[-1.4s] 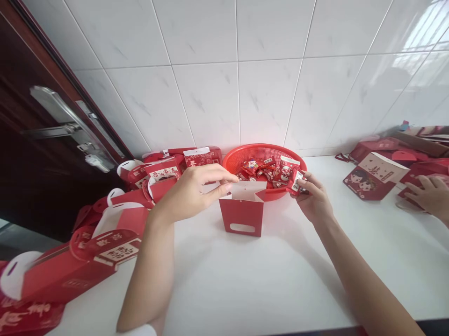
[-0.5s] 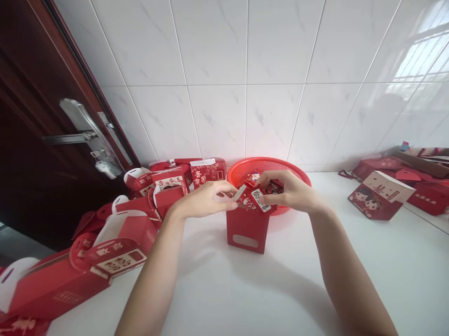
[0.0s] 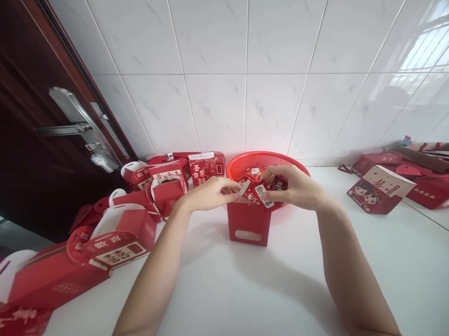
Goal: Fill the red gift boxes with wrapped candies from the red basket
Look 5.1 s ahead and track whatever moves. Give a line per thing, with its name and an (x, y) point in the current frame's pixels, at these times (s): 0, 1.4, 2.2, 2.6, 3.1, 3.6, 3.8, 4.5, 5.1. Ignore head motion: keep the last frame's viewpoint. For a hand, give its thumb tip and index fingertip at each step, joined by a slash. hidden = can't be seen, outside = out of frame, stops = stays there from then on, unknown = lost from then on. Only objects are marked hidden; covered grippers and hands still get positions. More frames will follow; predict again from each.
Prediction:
handful of red wrapped candies: (267, 192) (260, 186) (261, 178) (264, 180) hidden hidden hidden hidden hidden
left hand: (243, 195)/(247, 197) (246, 203)/(251, 194) (247, 202)/(251, 193) (248, 202)/(251, 191) (247, 202)/(253, 186) (248, 196)/(254, 188) (249, 192)/(253, 189) (239, 194)/(244, 185) (239, 187)/(240, 165)
right hand: (265, 196)/(262, 190) (258, 188)/(252, 181) (264, 180)/(254, 170) (259, 185)/(252, 181) (254, 192)/(245, 191) (252, 191)/(248, 194) (254, 199)/(250, 200) (260, 203)/(248, 212) (265, 200)/(260, 211)

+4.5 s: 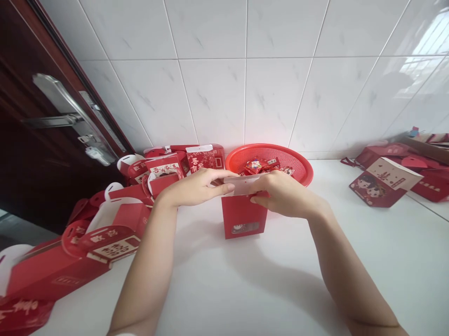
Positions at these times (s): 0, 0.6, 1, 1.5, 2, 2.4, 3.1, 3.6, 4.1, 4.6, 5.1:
red gift box with oval window: (244, 210) (252, 205) (256, 208) (260, 209) (266, 205) (259, 208) (255, 206) (258, 209) (253, 186) stops
left hand: (238, 187)/(243, 178) (238, 180)/(239, 157) (243, 184)/(244, 162) (247, 191)/(252, 176) (248, 190)/(253, 176) (247, 190)/(251, 181) (249, 192)/(254, 181) (252, 192)/(257, 186) (240, 166)/(240, 163) (238, 158)/(229, 135) (245, 161)/(245, 155)
right hand: (260, 196)/(248, 205) (265, 193)/(259, 204) (265, 192)/(267, 204) (272, 191)/(275, 198) (272, 188)/(273, 196) (270, 192)/(268, 200) (262, 190)/(255, 195) (265, 181)/(263, 184) (265, 173)/(253, 159) (262, 162)/(248, 159) (264, 156)/(254, 148)

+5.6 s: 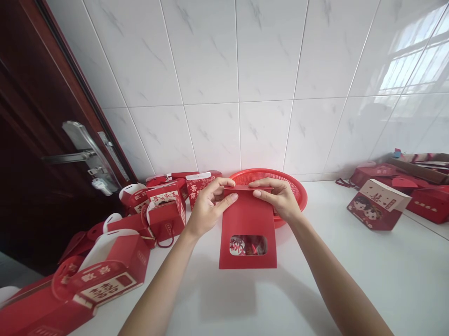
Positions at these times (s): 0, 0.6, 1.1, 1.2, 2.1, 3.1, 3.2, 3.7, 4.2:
red gift box with oval window: (248, 228) (246, 227) (247, 224) (247, 222) (334, 180) (353, 204) (358, 204) (364, 207) (364, 207)
left hand: (237, 193)/(234, 187) (237, 197)/(231, 192) (237, 191)/(236, 196) (234, 189)/(234, 195) (280, 231)/(282, 233) (313, 315)/(321, 325) (313, 315)/(321, 325) (316, 321)/(322, 327) (318, 330)/(322, 329)
right hand: (253, 192)/(251, 187) (249, 190)/(249, 193) (250, 190)/(251, 193) (254, 188)/(256, 193) (365, 160)/(371, 169) (353, 201)/(370, 201) (358, 202)/(382, 199) (361, 200)/(398, 193) (269, 249)/(258, 249)

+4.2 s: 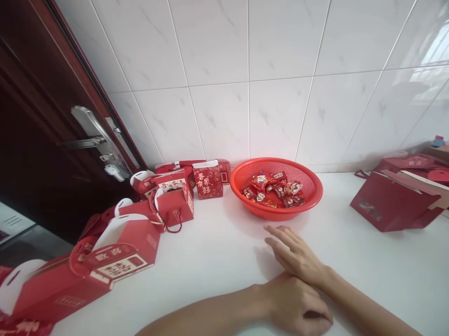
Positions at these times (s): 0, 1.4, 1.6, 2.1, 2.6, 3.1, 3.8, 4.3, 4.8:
red double-happiness box with rounded flaps: (126, 247) (126, 247) (126, 247) (126, 247) (126, 247) (176, 239) (178, 238) (241, 253) (259, 255)
red gift box with white slotted flap: (56, 285) (56, 285) (56, 285) (103, 266) (120, 259) (122, 254) stops
right hand: (277, 242)/(266, 241) (269, 246)/(264, 249) (269, 245)/(265, 250) (270, 246)/(265, 252) (269, 245)/(265, 252) (269, 246)/(265, 253) (268, 245)/(265, 253) (270, 241)/(264, 235) (286, 240)/(278, 224)

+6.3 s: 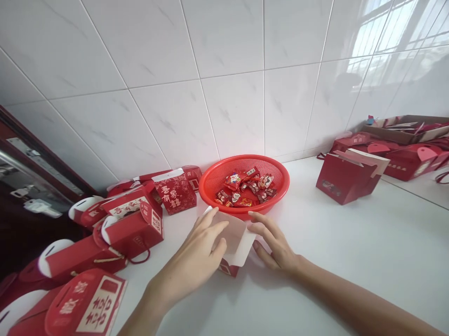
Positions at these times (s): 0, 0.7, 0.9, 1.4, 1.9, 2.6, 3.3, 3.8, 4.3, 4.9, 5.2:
red double-happiness box with rounded flaps: (232, 245) (228, 245) (228, 244) (228, 246) (213, 255) (216, 256) (234, 251) (237, 252) (233, 256) (229, 256) (228, 255)
left hand: (224, 237)/(228, 223) (219, 241)/(226, 224) (221, 243)/(229, 221) (221, 247)/(226, 220) (211, 243)/(211, 229) (218, 262)/(220, 228) (239, 247)/(228, 220) (244, 254)/(233, 218) (237, 262)/(225, 223) (234, 264)/(227, 229) (231, 256)/(227, 227)
right hand: (258, 241)/(248, 233) (255, 244)/(244, 230) (255, 246)/(244, 231) (254, 250)/(243, 233) (250, 252)/(238, 232) (253, 245)/(250, 235) (248, 279)/(272, 271) (246, 240)/(268, 255) (260, 240)/(254, 257) (257, 236)/(257, 260) (256, 232)/(258, 262)

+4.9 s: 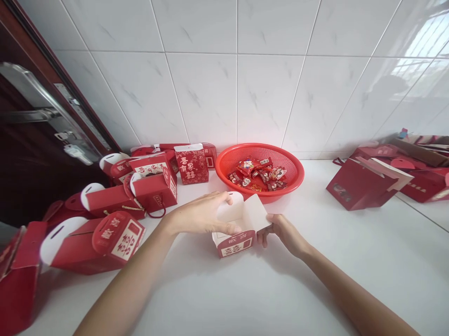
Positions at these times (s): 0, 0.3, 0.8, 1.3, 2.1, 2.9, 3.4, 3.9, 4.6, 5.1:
left hand: (245, 232)/(238, 204) (243, 225)/(238, 202) (243, 221)/(248, 207) (243, 220)/(247, 210) (249, 221)/(252, 213) (238, 184)/(241, 183) (234, 187)/(240, 186) (234, 188)/(240, 187) (235, 189)/(242, 189) (235, 190)/(242, 190)
right hand: (265, 216)/(261, 235) (266, 212)/(262, 237) (260, 211)/(262, 235) (257, 216)/(263, 235) (256, 234)/(248, 226) (287, 171)/(281, 171) (252, 166)/(253, 161) (246, 176)/(246, 165) (246, 168)/(247, 165) (247, 164)/(249, 167)

